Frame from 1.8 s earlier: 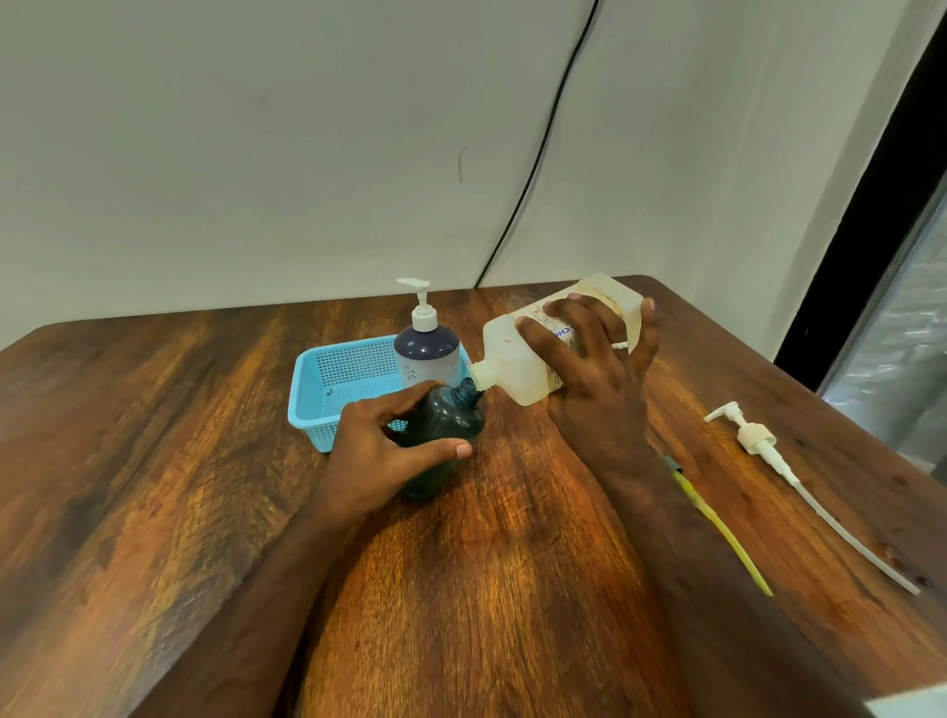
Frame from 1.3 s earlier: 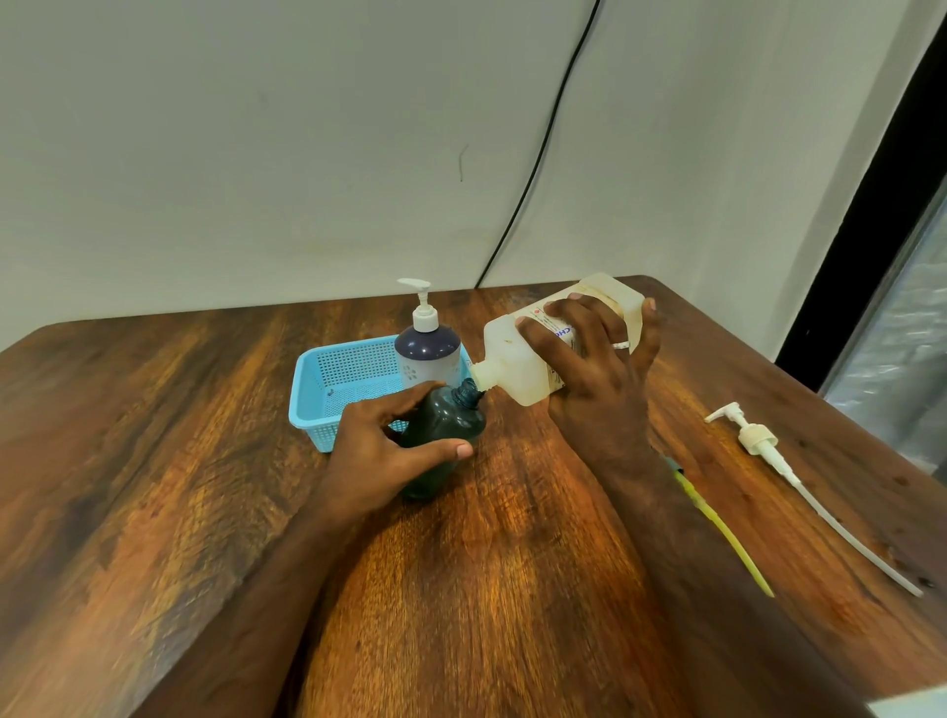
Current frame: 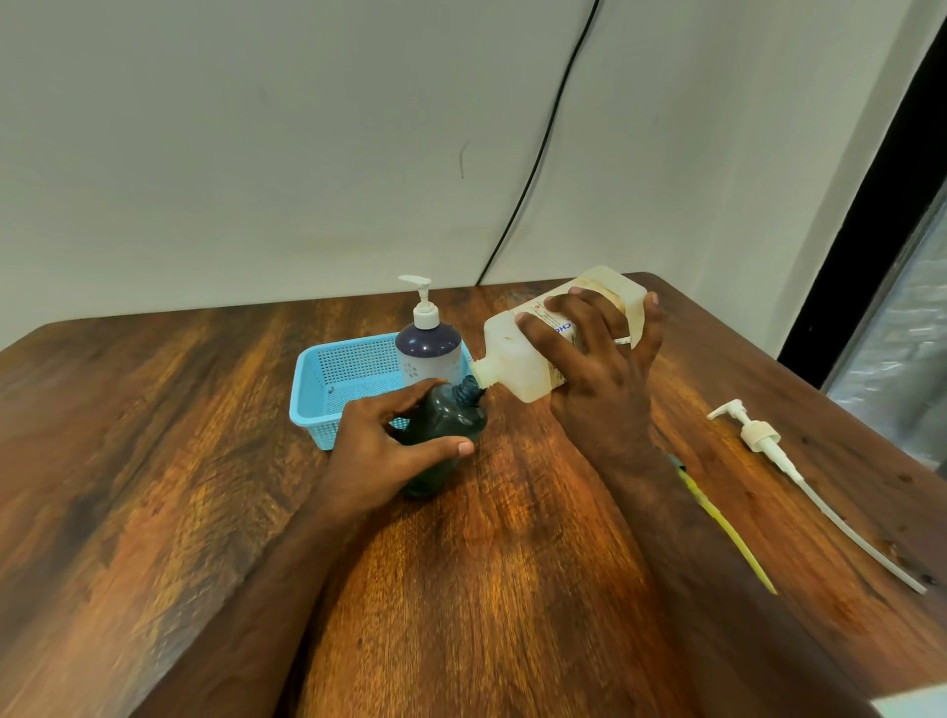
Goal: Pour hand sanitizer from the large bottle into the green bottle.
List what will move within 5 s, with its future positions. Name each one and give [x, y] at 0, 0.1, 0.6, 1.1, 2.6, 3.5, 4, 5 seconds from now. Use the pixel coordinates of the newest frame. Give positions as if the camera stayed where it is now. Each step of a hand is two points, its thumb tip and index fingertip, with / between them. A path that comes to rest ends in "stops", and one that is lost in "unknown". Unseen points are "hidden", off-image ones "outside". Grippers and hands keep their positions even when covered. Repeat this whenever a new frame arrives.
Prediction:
large translucent sanitizer bottle: [556, 335] [557, 335] [557, 332] [559, 331] [554, 331] [550, 328] [555, 329] [531, 355]
right hand: [536, 368]/[535, 310] [537, 365]/[535, 309] [542, 362]/[535, 310] [541, 365]/[535, 307] [542, 365]/[537, 309] [544, 365]/[534, 309] [541, 363]/[535, 307] [527, 395]/[543, 313]

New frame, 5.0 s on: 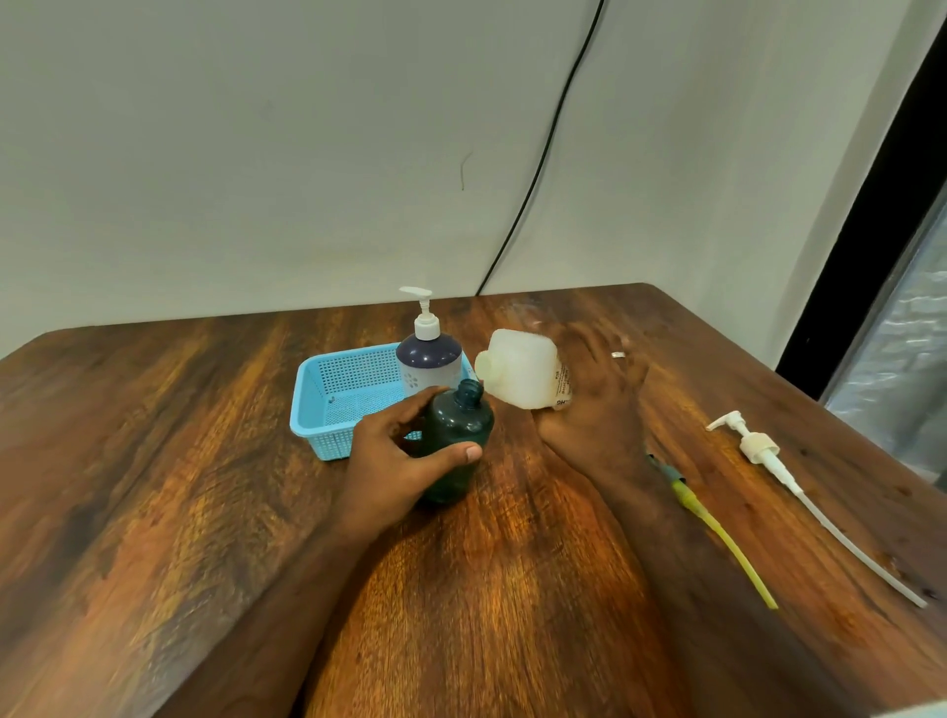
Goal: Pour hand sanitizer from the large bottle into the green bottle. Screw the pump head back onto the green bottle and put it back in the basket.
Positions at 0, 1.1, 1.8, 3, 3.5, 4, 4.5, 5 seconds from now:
large translucent sanitizer bottle: [533, 370] [541, 398] [510, 364] stops
green bottle: [454, 441] [475, 444] [490, 458] [463, 444] [453, 446] stops
dark green pump head with yellow tube: [682, 491] [682, 491] [648, 482] [502, 303] [447, 371] stops
left hand: [476, 449]/[449, 388] [490, 456]/[462, 394] [508, 485]/[479, 403] [482, 456]/[450, 389] [465, 456]/[439, 392] stops
right hand: [527, 406]/[543, 325] [509, 441]/[549, 369] [628, 482]/[644, 463] [497, 306]/[515, 280] [443, 382]/[446, 348] [416, 401]/[451, 365] [415, 396]/[451, 367] [429, 389]/[463, 346]

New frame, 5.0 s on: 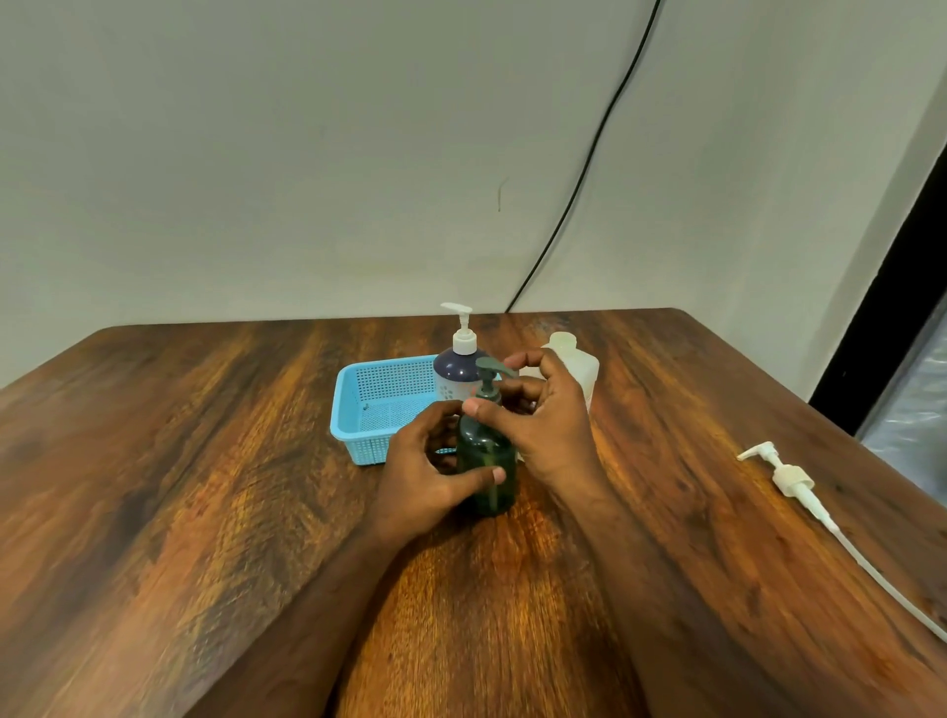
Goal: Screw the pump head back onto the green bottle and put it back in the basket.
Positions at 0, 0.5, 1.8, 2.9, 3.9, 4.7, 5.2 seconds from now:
green bottle: [487, 460] [486, 460] [479, 466] [468, 465] [464, 467] [388, 383] [399, 380]
dark green pump head with yellow tube: [490, 389] [490, 391] [478, 394] [469, 394] [460, 405] [356, 315] [388, 322]
left hand: [502, 468]/[475, 400] [500, 468]/[476, 401] [475, 467]/[473, 416] [479, 463]/[466, 409] [490, 466]/[464, 409] [413, 368]/[380, 341] [428, 369]/[394, 344]
right hand: [468, 402]/[502, 362] [464, 405]/[502, 360] [479, 404]/[460, 382] [465, 401]/[451, 383] [495, 383]/[471, 375] [461, 413]/[458, 385] [456, 424]/[454, 397]

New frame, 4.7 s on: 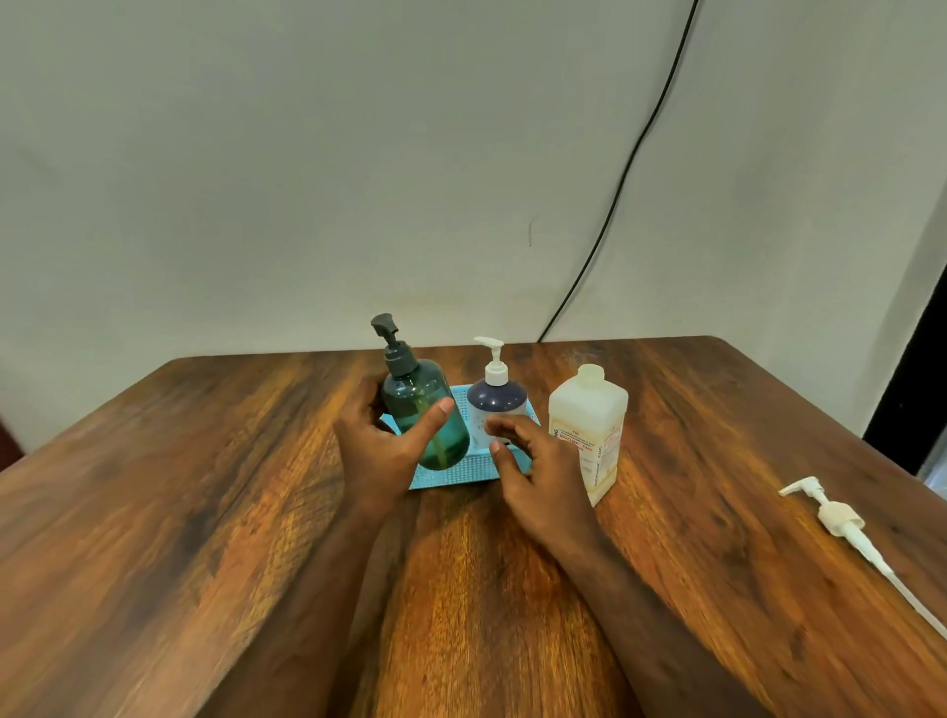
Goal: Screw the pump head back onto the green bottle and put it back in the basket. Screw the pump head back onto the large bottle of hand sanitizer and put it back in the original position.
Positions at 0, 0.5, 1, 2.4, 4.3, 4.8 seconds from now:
green bottle: [425, 413] [434, 410] [425, 421] [420, 423] [432, 351] [434, 350]
dark green pump head with yellow tube: [397, 351] [425, 355] [421, 377] [415, 376] [429, 314] [431, 314]
light blue plastic basket: [462, 452] [462, 452] [461, 435] [443, 447] [453, 371] [457, 372]
purple bottle with white pump: [497, 409] [497, 409] [497, 409] [471, 410] [474, 343] [477, 342]
left hand: [447, 399]/[417, 374] [462, 399]/[430, 376] [447, 434]/[420, 398] [393, 437]/[374, 433] [401, 356]/[400, 368] [449, 385]/[450, 383]
right hand: [492, 442]/[490, 415] [488, 453]/[486, 426] [506, 443]/[513, 418] [463, 420]/[476, 370] [507, 351]/[515, 346] [492, 387]/[490, 370]

